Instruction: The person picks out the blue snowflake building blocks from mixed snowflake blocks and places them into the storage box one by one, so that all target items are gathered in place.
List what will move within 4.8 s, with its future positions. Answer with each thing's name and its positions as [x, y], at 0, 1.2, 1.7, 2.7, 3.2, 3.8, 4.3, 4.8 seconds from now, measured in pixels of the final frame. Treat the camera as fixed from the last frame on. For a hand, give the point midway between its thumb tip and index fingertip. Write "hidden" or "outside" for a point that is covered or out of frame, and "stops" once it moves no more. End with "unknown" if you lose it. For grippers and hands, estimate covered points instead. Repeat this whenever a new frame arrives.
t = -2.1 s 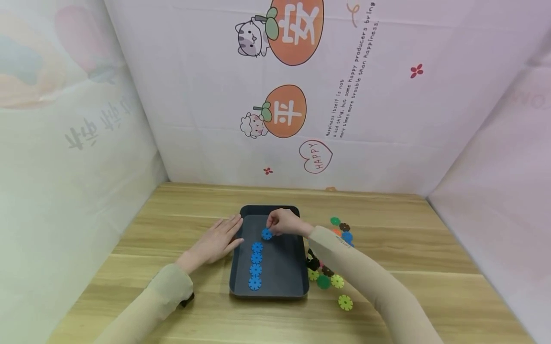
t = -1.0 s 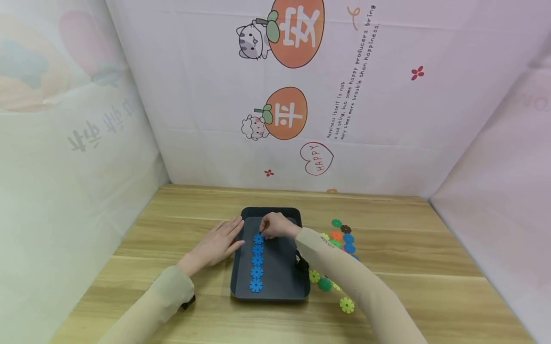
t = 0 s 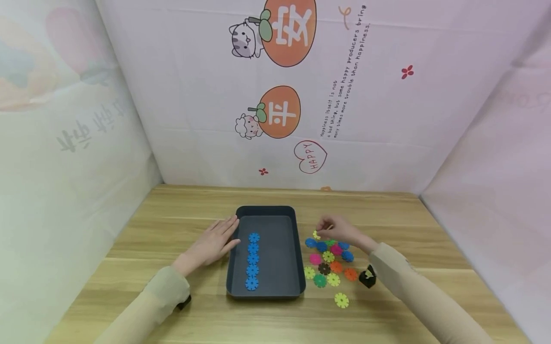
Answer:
blue snowflake block: [348, 256] [347, 255] [346, 254] [298, 252] [277, 271] [275, 279] stops
right hand: [323, 234] [355, 257] [355, 251] [308, 249] [286, 265] [283, 275] [293, 258] [336, 234]

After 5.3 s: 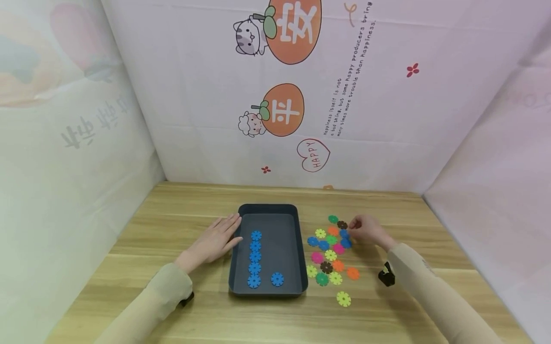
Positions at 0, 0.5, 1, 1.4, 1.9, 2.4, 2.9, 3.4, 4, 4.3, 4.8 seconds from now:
blue snowflake block: [344, 233] [343, 232] [345, 233] [337, 232] [310, 237] [284, 256] [278, 262] stops
right hand: [354, 233] [351, 235] [355, 233] [346, 230] [319, 234] [292, 252] [286, 257] [285, 259] [308, 239] [333, 235] [353, 243]

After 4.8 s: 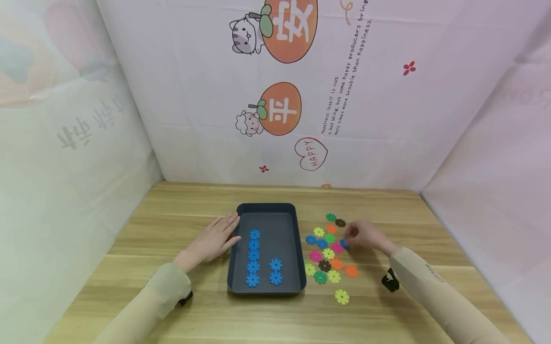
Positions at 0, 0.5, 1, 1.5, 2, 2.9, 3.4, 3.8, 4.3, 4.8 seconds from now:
blue snowflake block: [345, 244] [344, 242] [344, 240] [318, 233] [288, 240] [276, 251] stops
right hand: [351, 241] [352, 244] [353, 239] [328, 230] [297, 235] [282, 246] [283, 242] [305, 232] [328, 240] [326, 245]

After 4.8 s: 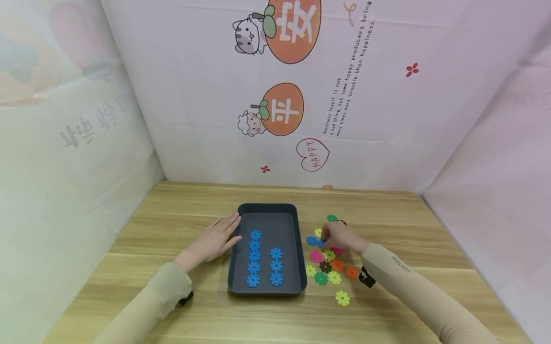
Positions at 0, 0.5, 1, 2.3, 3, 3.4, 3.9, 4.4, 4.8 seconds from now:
blue snowflake block: [321, 244] [321, 242] [305, 230] [275, 242] stops
blue snowflake block: [312, 241] [312, 241] [312, 241] [312, 241] [312, 241] [312, 241] [311, 240] [312, 235] [302, 221]
right hand: [327, 246] [329, 238] [312, 226] [283, 238] [300, 224] [314, 236] [316, 241] [318, 231] [310, 217]

